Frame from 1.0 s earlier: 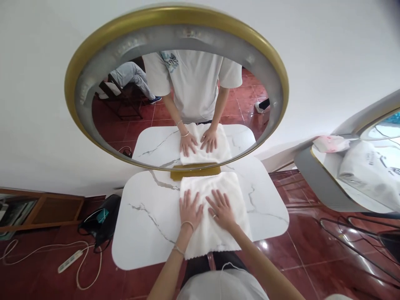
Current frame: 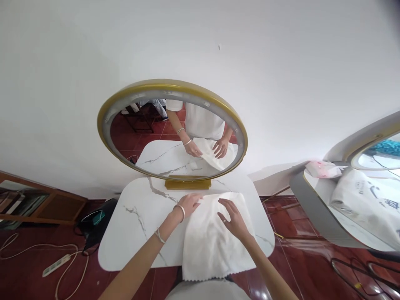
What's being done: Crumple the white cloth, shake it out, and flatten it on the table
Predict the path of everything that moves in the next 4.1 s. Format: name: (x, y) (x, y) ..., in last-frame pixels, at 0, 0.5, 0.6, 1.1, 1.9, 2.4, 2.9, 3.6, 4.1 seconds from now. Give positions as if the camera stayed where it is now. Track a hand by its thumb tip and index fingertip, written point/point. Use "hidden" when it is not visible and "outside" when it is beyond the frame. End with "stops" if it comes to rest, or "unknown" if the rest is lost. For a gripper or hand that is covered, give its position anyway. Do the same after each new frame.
white cloth: (216, 235) (191, 244) (183, 244) (175, 234) (195, 216) (192, 202) (213, 145) (215, 152) (170, 119)
left hand: (198, 201)/(201, 200) (184, 212)/(186, 217) (183, 214)/(185, 216) (160, 202)/(157, 202) (141, 195)/(139, 198) (143, 171)/(137, 177) (233, 124)/(235, 111) (242, 128)/(239, 124) (148, 98)/(148, 81)
right hand: (221, 214)/(218, 202) (198, 239)/(200, 219) (197, 234)/(198, 216) (223, 217)/(215, 212) (256, 207)/(252, 214) (258, 177)/(260, 180) (232, 149)/(251, 140) (238, 148)/(241, 142) (180, 99)/(184, 96)

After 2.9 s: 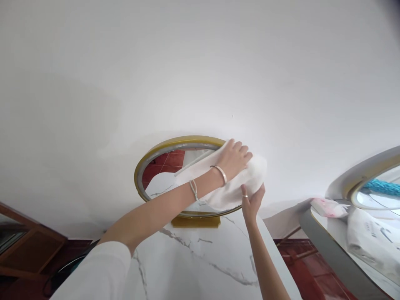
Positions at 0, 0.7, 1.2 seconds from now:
white cloth: (230, 182) (232, 189) (203, 161)
left hand: (248, 166)/(248, 156) (255, 170)/(252, 166) (190, 147)/(189, 135)
right hand: (246, 186)/(262, 179) (252, 185)/(253, 180) (212, 148)/(213, 146)

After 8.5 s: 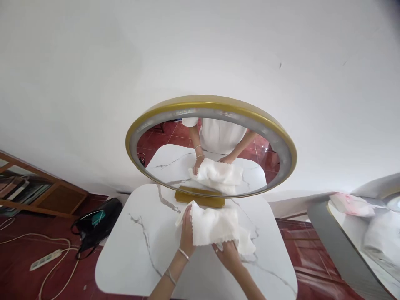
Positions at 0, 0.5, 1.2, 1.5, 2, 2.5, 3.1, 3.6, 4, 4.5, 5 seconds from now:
white cloth: (214, 226) (228, 240) (226, 260) (218, 265) (223, 271) (259, 267) (292, 271) outside (251, 265) (244, 257) (245, 239)
left hand: (198, 223)/(192, 208) (208, 240)/(214, 240) (208, 262)/(220, 262) (200, 263)/(215, 266) (210, 267)/(216, 262) (224, 275)/(227, 274) (235, 269)/(228, 267) (242, 290)/(234, 285) (227, 233)/(229, 223) (213, 213)/(215, 209) (230, 211)/(226, 198)
right hand: (213, 242)/(214, 231) (233, 252)/(247, 244) (248, 267)/(248, 259) (236, 274)/(232, 264) (244, 284)/(247, 286) (294, 267)/(291, 267) (364, 283)/(358, 279) outside (267, 240)/(269, 227) (256, 218)/(250, 213) (237, 214)/(234, 203)

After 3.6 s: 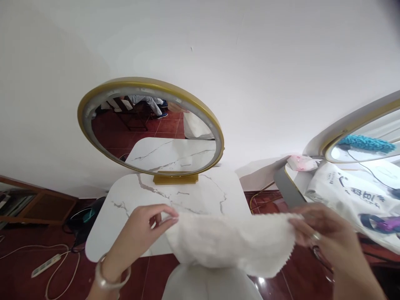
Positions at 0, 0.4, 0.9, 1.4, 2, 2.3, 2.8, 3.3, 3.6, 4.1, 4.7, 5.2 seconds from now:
white cloth: (231, 240) (216, 220) (214, 219) (215, 205) (218, 196) (224, 197) (224, 219) (222, 189) (226, 206) (219, 218) (194, 210) (163, 210)
left hand: (177, 218)/(176, 219) (198, 202)/(200, 193) (189, 190)/(191, 187) (204, 186)/(200, 176) (212, 175)/(210, 172) (225, 179)/(225, 170) (221, 224)/(220, 208) (220, 191)/(220, 181) (225, 220)/(225, 203) (206, 196)/(206, 193) (185, 188)/(178, 180) (156, 192)/(148, 184)
right hand: (290, 220)/(297, 215) (228, 200)/(231, 191) (226, 188)/(222, 185) (210, 187)/(207, 179) (216, 172)/(219, 166) (228, 177)/(229, 169) (231, 225)/(233, 209) (228, 188)/(229, 178) (233, 208)/(235, 195) (227, 218)/(233, 209) (196, 193)/(200, 183) (161, 197)/(161, 184)

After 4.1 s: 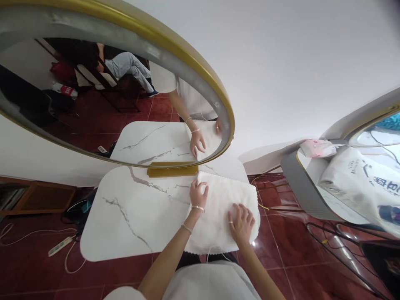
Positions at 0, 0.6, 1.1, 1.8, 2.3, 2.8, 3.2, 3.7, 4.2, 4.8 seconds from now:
white cloth: (222, 212) (194, 204) (160, 205) (137, 194) (123, 235) (134, 220) (138, 205) (138, 223) (218, 218) (218, 219)
left hand: (207, 188)/(206, 185) (183, 181)/(175, 171) (151, 185)/(141, 177) (125, 173)/(120, 167) (100, 226)/(94, 220) (125, 205)/(119, 196) (130, 203)/(127, 193) (125, 235)/(122, 223) (207, 211)/(206, 197) (204, 185)/(206, 180)
right hand: (230, 212)/(236, 202) (196, 186)/(200, 175) (157, 190)/(156, 177) (130, 179)/(131, 169) (116, 253)/(109, 237) (133, 229)/(123, 220) (138, 209)/(131, 202) (134, 248)/(124, 238) (215, 220)/(219, 205) (228, 216)/(233, 204)

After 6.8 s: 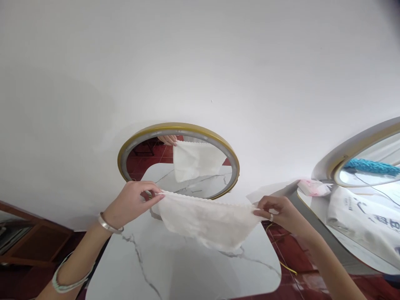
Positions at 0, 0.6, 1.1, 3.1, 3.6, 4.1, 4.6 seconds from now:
white cloth: (209, 222) (212, 162) (220, 179) (172, 193) (155, 146) (185, 205) (175, 159)
left hand: (163, 195)/(162, 200) (221, 138)/(214, 130) (242, 162)/(237, 161) (158, 205)/(160, 202) (131, 168)/(133, 164) (173, 211)/(173, 215) (156, 172)/(151, 167)
right hand: (255, 213)/(261, 216) (237, 156)/(247, 147) (238, 179)/(239, 172) (171, 194)/(160, 200) (157, 157)/(135, 153) (180, 204)/(178, 208) (176, 163)/(159, 162)

